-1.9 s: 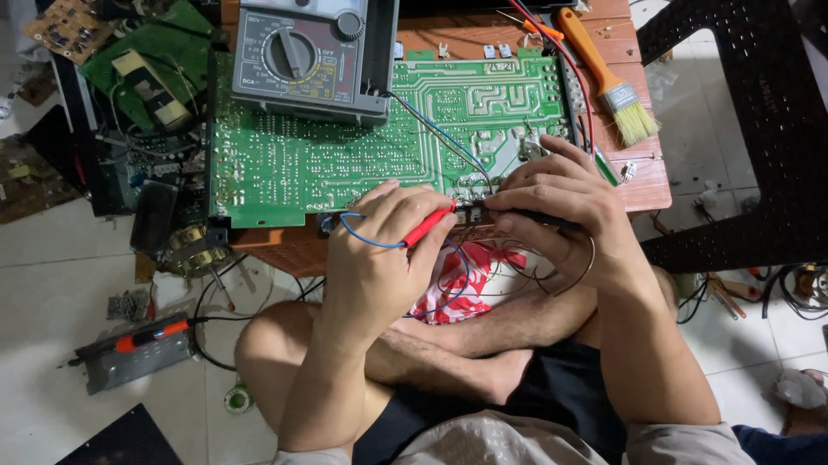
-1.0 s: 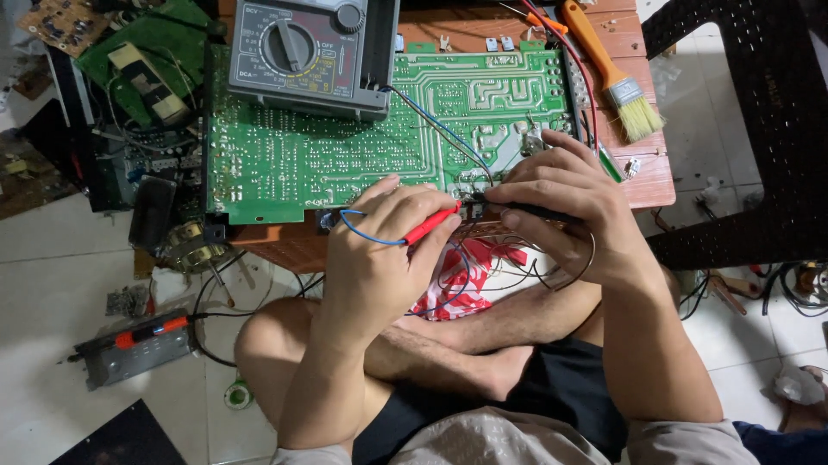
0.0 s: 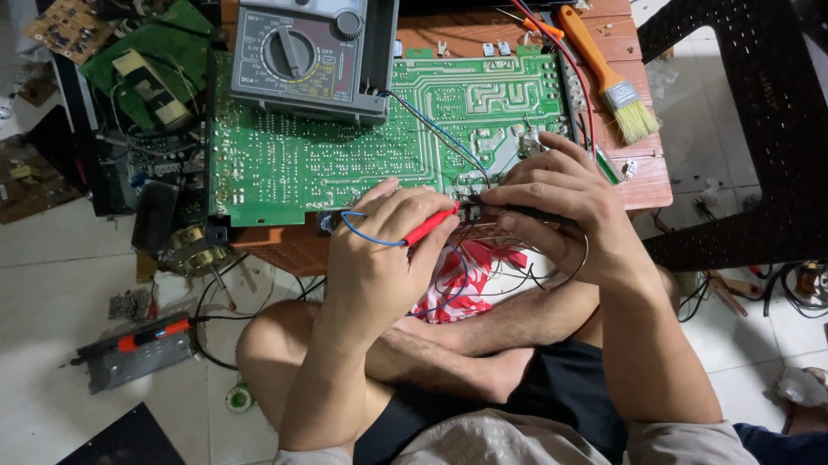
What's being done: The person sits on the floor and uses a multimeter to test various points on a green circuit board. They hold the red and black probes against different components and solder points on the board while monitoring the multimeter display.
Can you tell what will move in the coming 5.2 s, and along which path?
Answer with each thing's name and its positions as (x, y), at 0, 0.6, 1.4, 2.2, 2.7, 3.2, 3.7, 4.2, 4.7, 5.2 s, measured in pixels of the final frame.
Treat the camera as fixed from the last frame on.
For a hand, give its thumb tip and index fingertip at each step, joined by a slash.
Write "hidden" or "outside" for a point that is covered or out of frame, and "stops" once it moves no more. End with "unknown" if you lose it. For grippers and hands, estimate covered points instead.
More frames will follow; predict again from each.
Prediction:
red multimeter probe: (428, 226) (427, 227) (430, 227) (431, 227) (431, 227) (443, 249) (456, 262) stops
left hand: (454, 217)/(449, 206) (454, 218)/(450, 205) (454, 218)/(451, 207) (455, 216)/(450, 206) (455, 216)/(450, 206) (458, 230)/(458, 215) stops

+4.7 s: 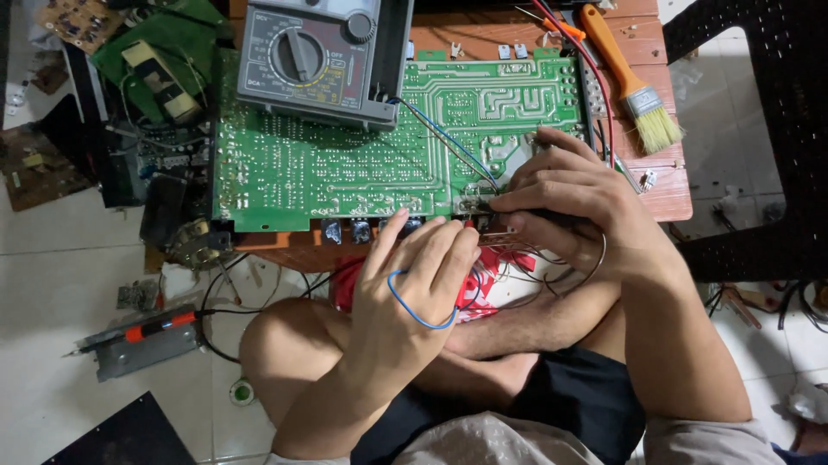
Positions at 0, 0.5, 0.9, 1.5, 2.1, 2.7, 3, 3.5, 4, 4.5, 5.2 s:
red multimeter probe: (464, 274) (460, 276) (453, 264) (456, 253) (455, 251) (454, 251) (455, 250) (455, 251) (451, 248) (458, 254) (462, 257)
black multimeter probe: (547, 214) (549, 216) (567, 210) (577, 210) (576, 209) (575, 209) (574, 208) (573, 209) (579, 205) (575, 205) (570, 206)
left hand: (467, 253)/(473, 230) (468, 248)/(472, 230) (469, 240)/(468, 226) (476, 228)/(473, 216) (476, 227)/(475, 217) (476, 226)/(475, 217) (476, 228)/(474, 217) (476, 227)/(473, 218) (476, 228)/(473, 217) stops
right hand: (505, 225)/(493, 206) (507, 224)/(494, 208) (519, 219)/(506, 204) (531, 214)/(517, 207) (527, 213)/(513, 205) (526, 214)/(513, 206) (527, 213)/(512, 206) (527, 213)/(513, 206) (531, 209)/(518, 203) (527, 208)/(515, 200) (522, 210)/(510, 201)

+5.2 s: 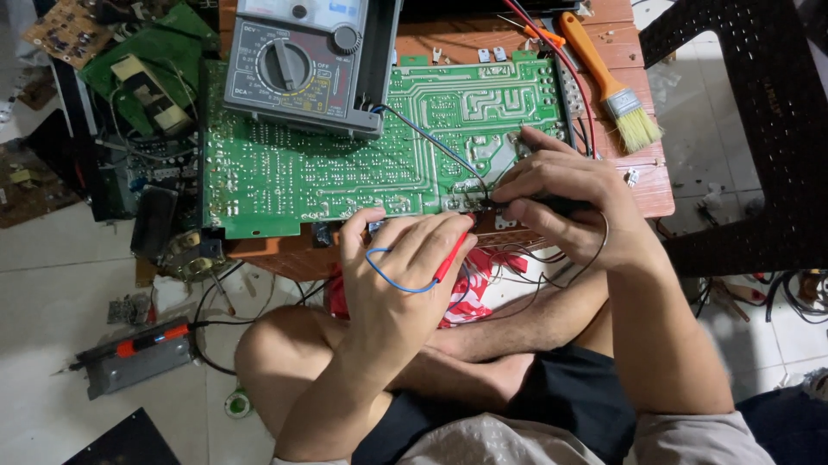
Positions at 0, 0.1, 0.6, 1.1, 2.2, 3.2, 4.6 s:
red multimeter probe: (452, 256) (451, 255) (452, 255) (452, 255) (479, 262) (473, 254) (475, 255)
black multimeter probe: (555, 203) (555, 203) (555, 204) (554, 204) (594, 195) stops
left hand: (471, 229)/(470, 225) (471, 229)/(470, 224) (472, 230)/(470, 224) (471, 230)/(470, 224) (497, 233)/(499, 221) (486, 228)/(494, 219) (492, 232)/(496, 221)
right hand: (509, 209)/(497, 200) (509, 209)/(497, 202) (508, 209)/(497, 203) (508, 209)/(496, 202) (552, 194)/(542, 200) (546, 189)/(537, 203) (553, 191)/(543, 196)

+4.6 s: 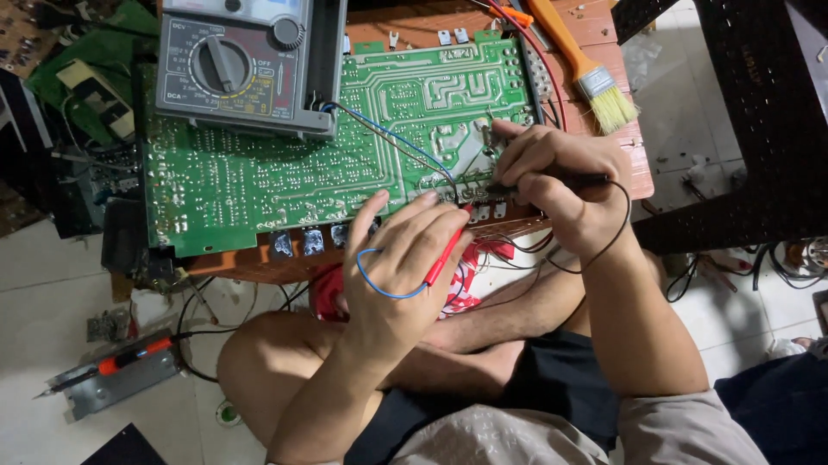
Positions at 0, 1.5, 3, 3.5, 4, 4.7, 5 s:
red multimeter probe: (445, 254) (448, 255) (212, 273) (209, 268) (222, 291) (233, 289) (232, 292)
black multimeter probe: (563, 181) (556, 185) (335, 254) (336, 255) (343, 269) stops
left hand: (463, 228)/(464, 218) (463, 228)/(466, 219) (245, 254)/(231, 244) (242, 251)/(232, 239) (260, 263)/(248, 257) (265, 265)/(256, 257) (265, 265)/(257, 256)
right hand: (522, 182)/(512, 188) (511, 180)/(503, 193) (303, 256)/(289, 240) (310, 255)/(295, 241) (308, 267)/(295, 252) (310, 261)/(307, 249) (311, 263)/(307, 249)

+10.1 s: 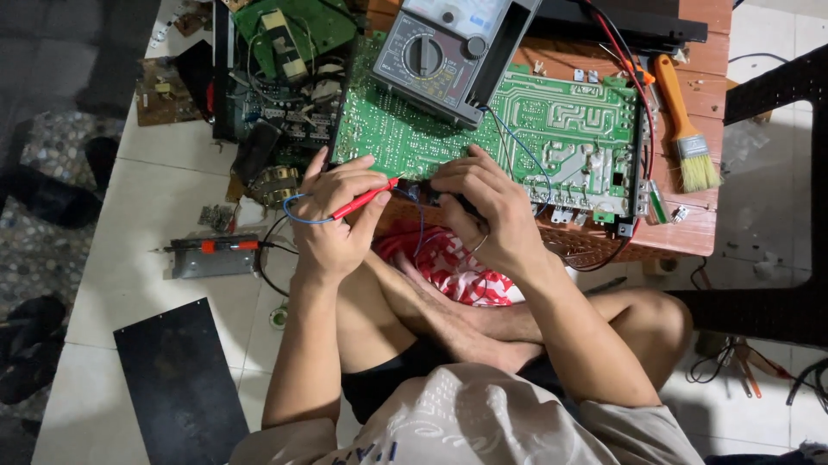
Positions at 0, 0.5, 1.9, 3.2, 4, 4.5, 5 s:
red multimeter probe: (361, 200) (361, 199) (437, 218) (418, 218) (419, 215) (409, 216) (396, 215)
black multimeter probe: (462, 204) (465, 206) (530, 230) (508, 225) (509, 220) (511, 217) (489, 215)
left hand: (390, 192)/(384, 186) (390, 191)/(384, 184) (463, 210)/(463, 198) (445, 207)/(441, 196) (443, 206)/(441, 196) (435, 205)/(433, 193) (417, 202)/(412, 190)
right hand: (439, 198)/(431, 189) (440, 200)/(434, 192) (503, 213)/(501, 204) (481, 211)/(480, 200) (482, 206)/(480, 198) (480, 205)/(478, 196) (464, 207)/(458, 193)

